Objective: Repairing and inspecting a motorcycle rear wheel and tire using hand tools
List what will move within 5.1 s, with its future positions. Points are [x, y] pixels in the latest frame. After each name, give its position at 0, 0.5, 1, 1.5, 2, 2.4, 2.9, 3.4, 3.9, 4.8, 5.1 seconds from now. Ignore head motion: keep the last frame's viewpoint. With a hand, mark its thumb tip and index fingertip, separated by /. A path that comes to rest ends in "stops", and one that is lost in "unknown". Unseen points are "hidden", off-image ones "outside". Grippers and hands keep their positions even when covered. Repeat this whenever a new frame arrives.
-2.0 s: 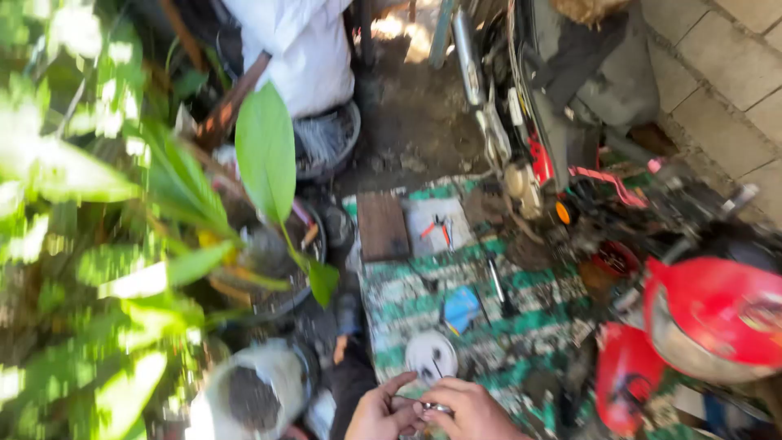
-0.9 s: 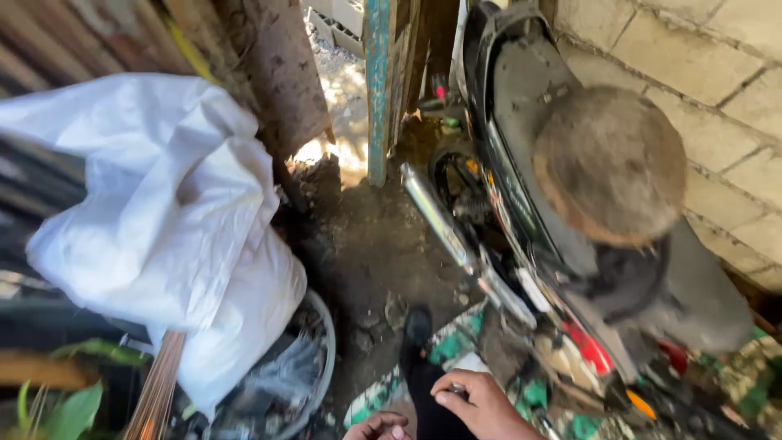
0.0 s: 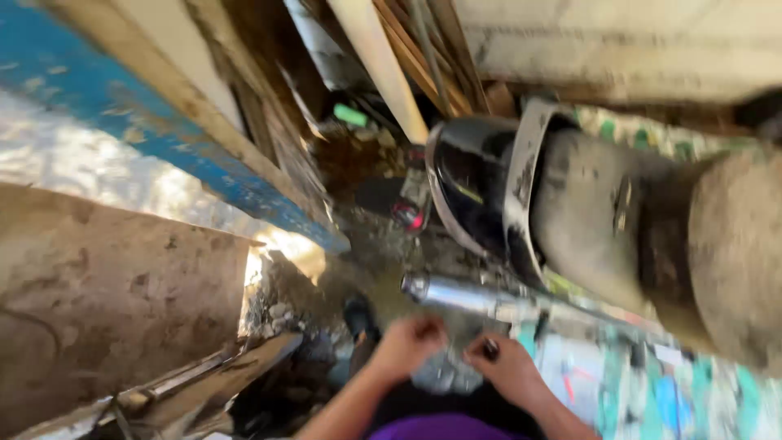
small silver socket wrench: [490, 350] [400, 336] [424, 267] [440, 220] [437, 206] [434, 209] stops
left hand: [439, 330]/[442, 327] [383, 251]/[380, 249] [403, 216]/[397, 194] [407, 209]/[407, 178] [402, 215]/[398, 183] stops
right hand: [461, 349]/[467, 349] [390, 345]/[388, 343] [389, 291]/[386, 286] [428, 213]/[432, 208] [421, 202]/[426, 196] [418, 205]/[422, 200] [418, 204]/[423, 199] [417, 207]/[420, 203] [418, 208]/[422, 203] [420, 207]/[423, 202] [422, 205]/[420, 209]

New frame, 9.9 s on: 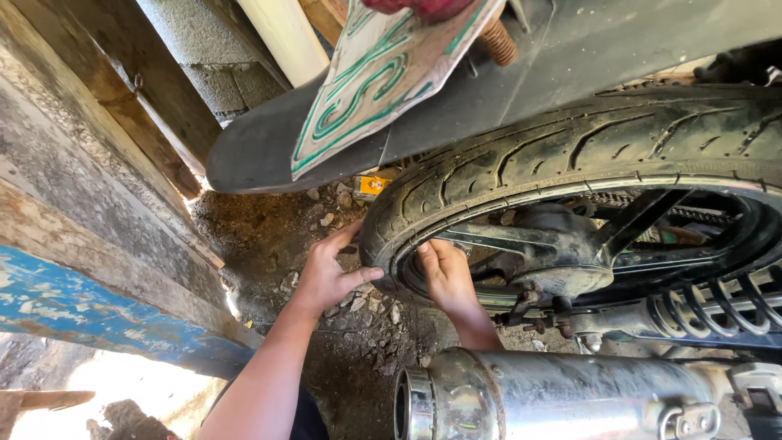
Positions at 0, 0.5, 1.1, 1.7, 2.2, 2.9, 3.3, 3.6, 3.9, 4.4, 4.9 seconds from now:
small silver socket wrench: hidden hidden hidden hidden hidden [423, 259] [418, 264] [419, 262] [420, 260] [416, 301] [424, 256]
right hand: [424, 250]/[418, 261] [421, 256]/[420, 261] [418, 252]/[417, 260] [424, 249]/[420, 264] [430, 269]/[426, 254] [424, 280]/[422, 252] [416, 278]/[416, 254] [418, 275]/[418, 253] [416, 274]/[418, 252] [406, 285]/[418, 258] [416, 269]/[424, 250]

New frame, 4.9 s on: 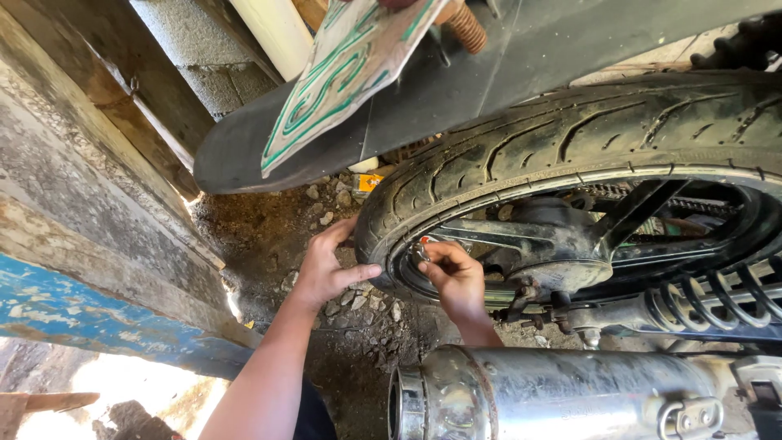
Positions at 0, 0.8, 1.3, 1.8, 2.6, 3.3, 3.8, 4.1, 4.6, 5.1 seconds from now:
small silver socket wrench: [423, 254] [418, 254] [436, 252] [431, 251] [425, 248] hidden hidden outside hidden hidden
left hand: [378, 269]/[366, 217] [380, 270]/[366, 217] [379, 270]/[365, 218] [380, 269]/[366, 218] [380, 267]/[368, 219] [343, 246]/[331, 211] unknown
right hand: [415, 267]/[422, 248] [410, 268]/[420, 244] [410, 250]/[412, 246] [410, 251]/[412, 249] [414, 247]/[413, 248] [390, 329]/[409, 316] outside outside unknown

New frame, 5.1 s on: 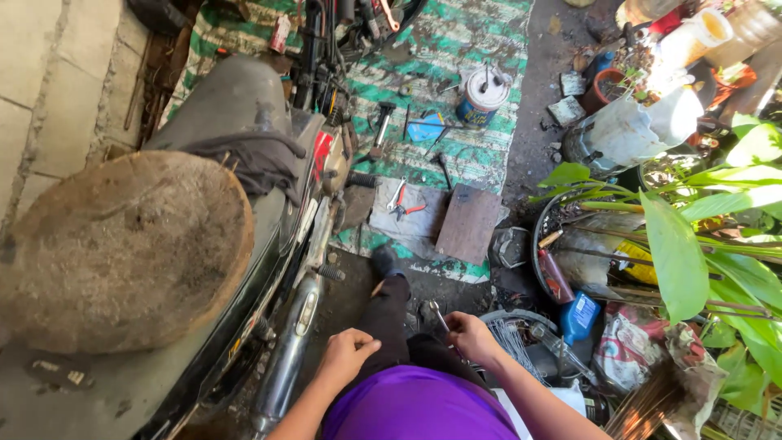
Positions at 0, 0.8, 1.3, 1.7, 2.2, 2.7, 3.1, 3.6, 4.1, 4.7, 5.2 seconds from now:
small silver socket wrench: [440, 318] [434, 211] [468, 142] [568, 39] [577, 17] [560, 3] [556, 5] [557, 5] [527, 14] [503, 16] outside
left hand: [377, 342]/[374, 348] [403, 239]/[403, 234] [466, 139]/[465, 140] [558, 14]/[551, 23] outside/[560, 5] outside/[555, 8] outside/[554, 6] outside/[554, 6] [536, 5]/[530, 31] [510, 14]/[501, 20] outside
right hand: [452, 341]/[440, 330] [452, 224]/[441, 221] [482, 156]/[474, 152] [581, 57]/[572, 57] [629, 34]/[624, 45] [645, 31]/[636, 39] [639, 48]/[631, 55] [632, 42]/[624, 50] [637, 25]/[637, 33] outside outside

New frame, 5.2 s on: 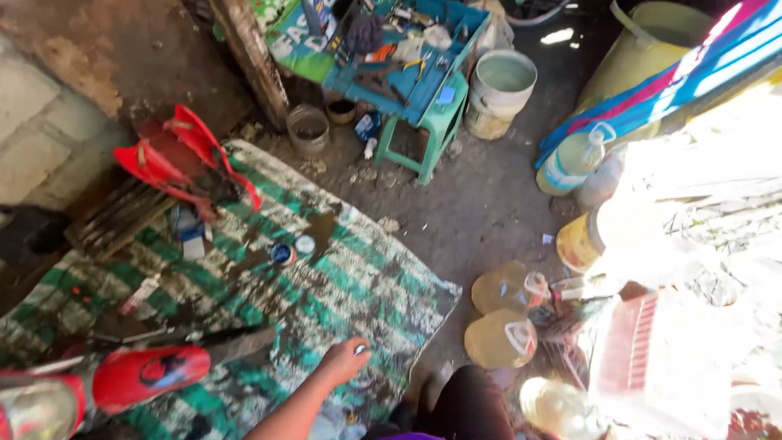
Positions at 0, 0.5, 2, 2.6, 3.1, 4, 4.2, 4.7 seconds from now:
small silver socket wrench: [360, 350] hidden hidden hidden hidden hidden [448, 37] outside
dirty white crumpled rag: [436, 37] [436, 37] outside [439, 20] [431, 17] stops
left hand: [367, 351]/[367, 347] [413, 241]/[412, 245] outside/[369, 3] [429, 16]/[419, 22] [444, 31]/[442, 36] [458, 34]/[453, 46] [457, 26]/[454, 38] outside

